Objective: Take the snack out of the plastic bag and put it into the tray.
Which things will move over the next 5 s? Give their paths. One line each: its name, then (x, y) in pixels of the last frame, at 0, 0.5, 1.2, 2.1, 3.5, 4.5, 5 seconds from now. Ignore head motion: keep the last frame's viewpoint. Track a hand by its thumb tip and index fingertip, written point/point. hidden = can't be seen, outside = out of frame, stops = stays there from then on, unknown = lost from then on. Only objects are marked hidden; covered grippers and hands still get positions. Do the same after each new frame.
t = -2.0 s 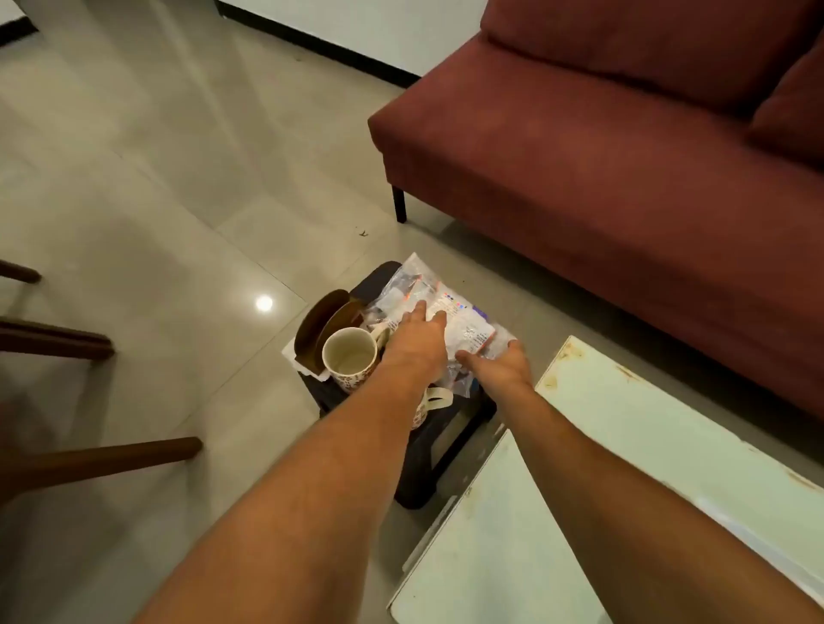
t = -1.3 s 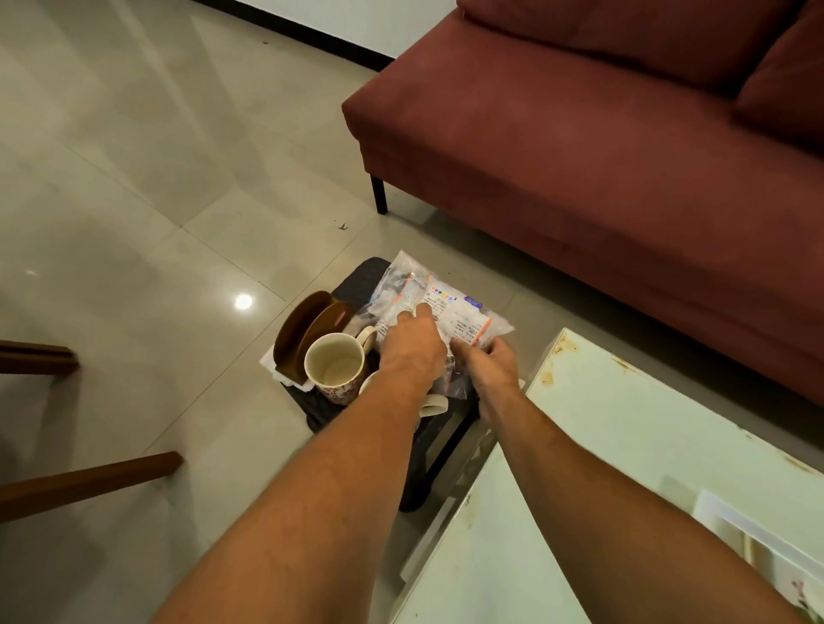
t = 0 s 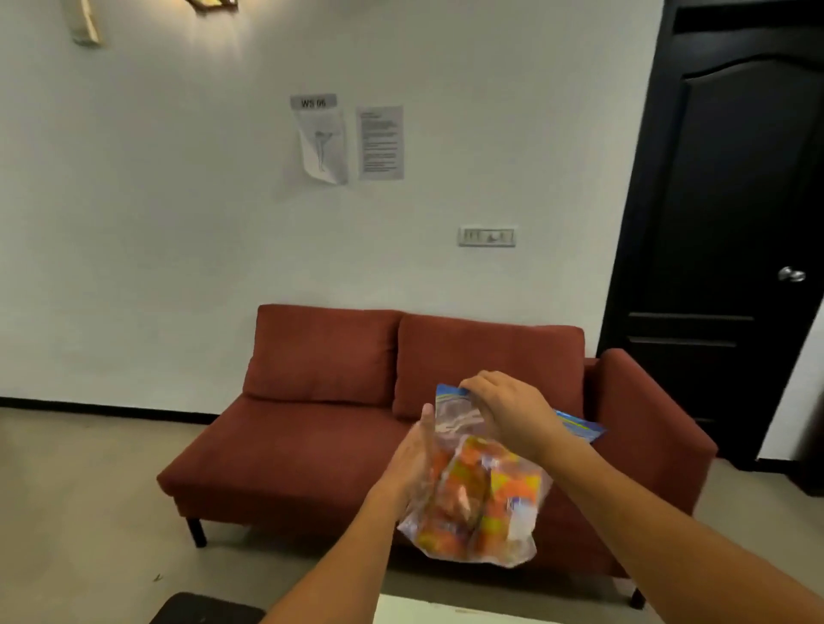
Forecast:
clear zip bag with blue seal: (479, 479) (467, 430) (437, 411) (498, 476) (508, 528) (491, 508) (464, 545)
left hand: (432, 398)/(457, 416) (446, 349)/(454, 339) (408, 317)/(414, 322) (468, 375)/(478, 390) (472, 437)/(466, 468) (457, 418)/(457, 440) (436, 450)/(438, 477)
right hand: (473, 404)/(463, 388) (460, 344)/(455, 345) (527, 375)/(522, 377) (508, 382)/(494, 381) (567, 477)/(569, 470) (511, 491)/(512, 495) (523, 402)/(518, 403)

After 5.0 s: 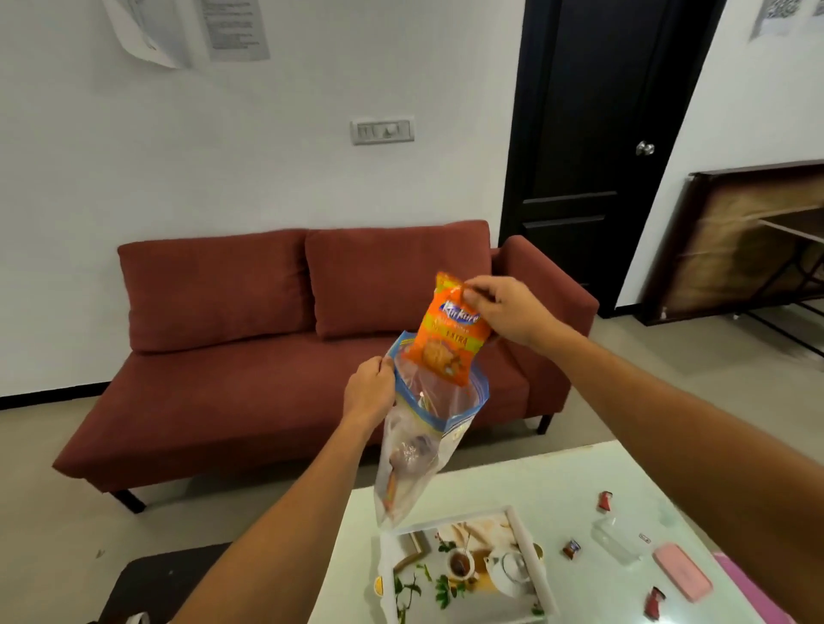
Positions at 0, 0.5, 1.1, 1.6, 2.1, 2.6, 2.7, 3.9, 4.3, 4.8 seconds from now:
clear zip bag with blue seal: (427, 431) (401, 435) (422, 480) (448, 478) (456, 476) (394, 466) (388, 468) (416, 483) (448, 485) (378, 484)
orange snack packet: (449, 331) (483, 446) (466, 594) (463, 573) stops
orange snack packet: hidden hidden hidden hidden hidden (429, 436) (438, 446) (441, 581) stops
left hand: (385, 357)/(392, 380) (360, 399)/(363, 421) (385, 456)/(386, 475) (412, 449)/(413, 469) (415, 453)/(418, 473) (356, 449)/(357, 468) (350, 451)/(352, 468) (386, 458)/(386, 478) (402, 457)/(405, 477) (346, 473)/(346, 488)
right hand: (465, 292)/(460, 294) (519, 429)/(517, 442) (497, 592)/(489, 603) (468, 434)/(454, 434) (435, 491)/(438, 479) (459, 429)/(451, 419) (469, 447)/(463, 433) (413, 460)/(401, 460) (418, 505)/(430, 500) (409, 427)/(398, 428)

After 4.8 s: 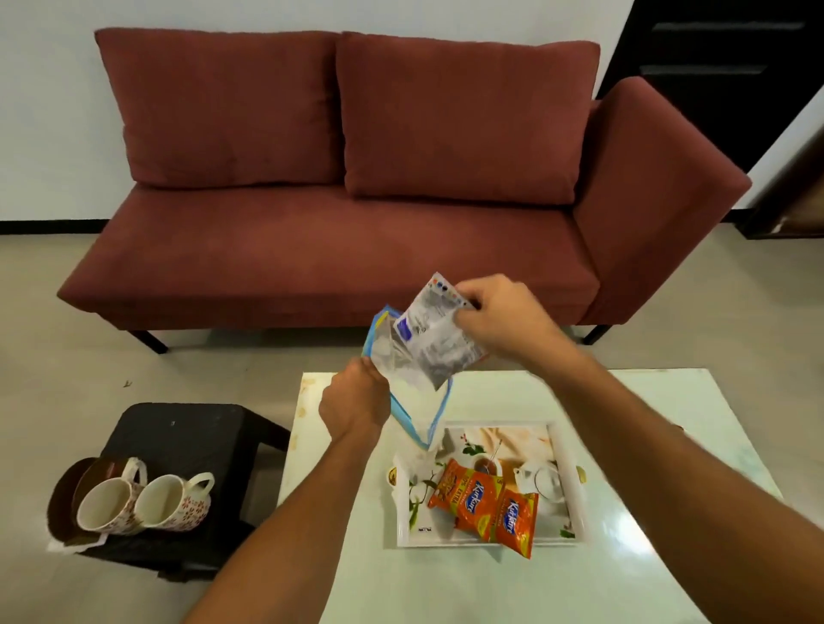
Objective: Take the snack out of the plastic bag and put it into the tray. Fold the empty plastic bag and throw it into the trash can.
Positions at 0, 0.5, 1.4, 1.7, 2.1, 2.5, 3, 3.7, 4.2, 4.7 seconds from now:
clear zip bag with blue seal: (407, 380) (355, 385) (440, 358) (489, 225) (676, 11) outside outside outside outside outside
orange snack packet: (440, 331) (435, 433) (465, 488) hidden hidden hidden hidden hidden hidden hidden
left hand: (365, 360)/(365, 378) (309, 374)/(310, 396) (423, 245)/(448, 268) outside/(508, 58) (534, 12)/outside outside outside outside outside outside
right hand: (468, 314)/(449, 313) (448, 428)/(429, 422) (529, 328)/(507, 265) (627, 131)/(602, 132) outside outside outside outside outside outside

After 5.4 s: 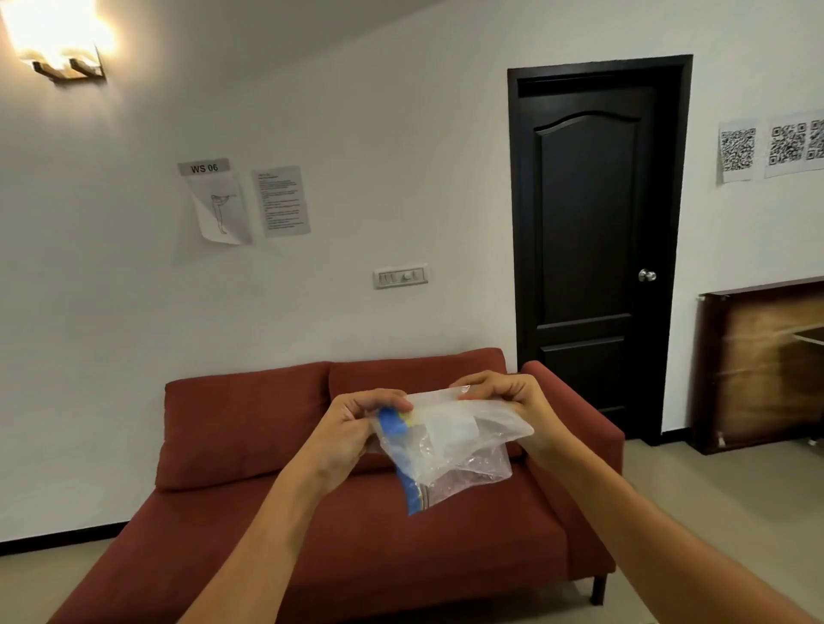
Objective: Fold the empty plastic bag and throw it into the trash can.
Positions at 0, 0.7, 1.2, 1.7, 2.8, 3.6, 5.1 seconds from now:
clear zip bag with blue seal: (447, 444) (451, 424) (431, 405) (430, 411) (441, 447) (512, 435) outside
left hand: (389, 427)/(411, 411) (384, 429)/(404, 413) (433, 428)/(427, 405) (433, 424)/(430, 405) (395, 448)/(424, 429) (492, 440)/(501, 419) outside
right hand: (467, 405)/(459, 395) (471, 426)/(460, 391) (446, 383)/(467, 324) (451, 414)/(436, 401) (470, 430)/(456, 427) (536, 422)/(525, 418) outside

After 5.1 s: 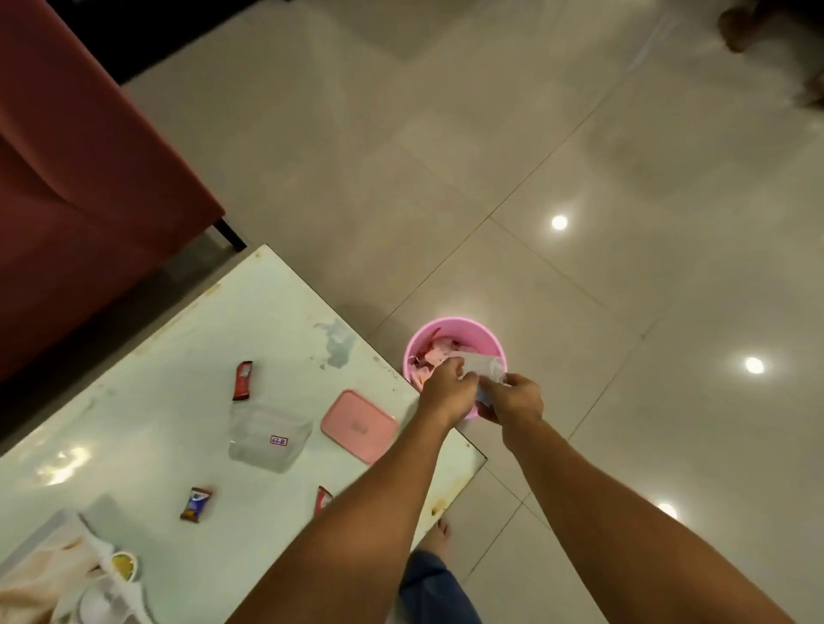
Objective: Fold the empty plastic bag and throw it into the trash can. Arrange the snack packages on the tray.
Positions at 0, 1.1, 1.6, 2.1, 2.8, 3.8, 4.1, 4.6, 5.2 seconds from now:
orange snack packet: hidden outside outside outside (24, 580) outside stops
left hand: (473, 374)/(469, 361) outside outside outside outside/(31, 589) outside outside outside outside
right hand: (478, 383)/(494, 382) outside outside outside (57, 558)/(104, 522) outside outside/(100, 603) outside/(81, 572) outside

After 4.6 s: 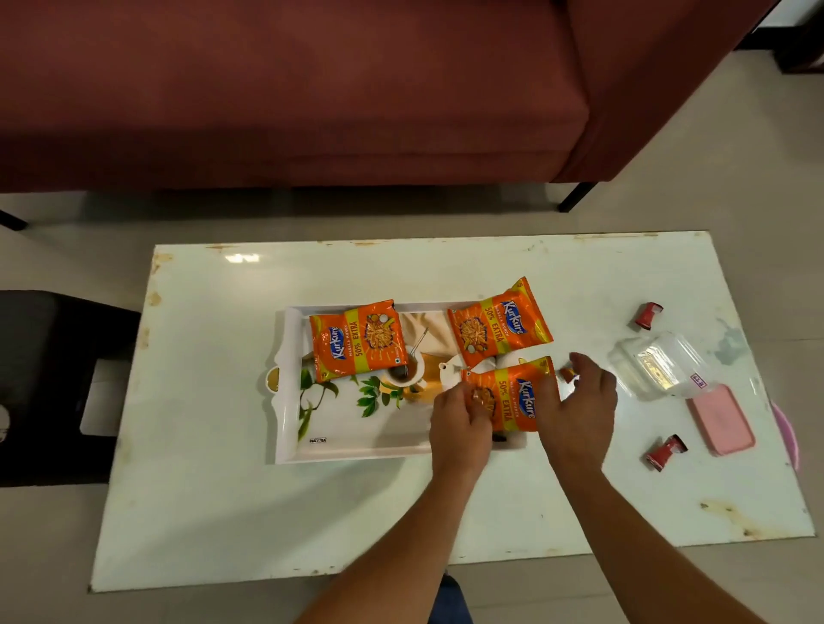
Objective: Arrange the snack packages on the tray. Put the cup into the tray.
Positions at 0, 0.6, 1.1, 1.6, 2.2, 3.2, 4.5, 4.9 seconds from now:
orange snack packet: (511, 395) (506, 416) stops
orange snack packet: (358, 340) (357, 343) (479, 367) (483, 368) (419, 385) stops
white floral mug: outside outside outside outside outside outside (336, 405) (415, 413)
white floral mug: outside outside outside outside outside (18, 409) (384, 309) (422, 326)
left hand: (475, 393)/(472, 377) (333, 342)/(337, 345) (458, 365)/(468, 361) (467, 366)/(456, 351) (28, 287)/(56, 279) outside (338, 439)/(327, 363) (420, 446)/(416, 374)
right hand: (549, 375)/(570, 357) (382, 339)/(388, 336) (498, 355)/(504, 357) (506, 346)/(526, 344) (124, 290)/(125, 287) outside (342, 340)/(365, 284) (396, 352)/(415, 296)

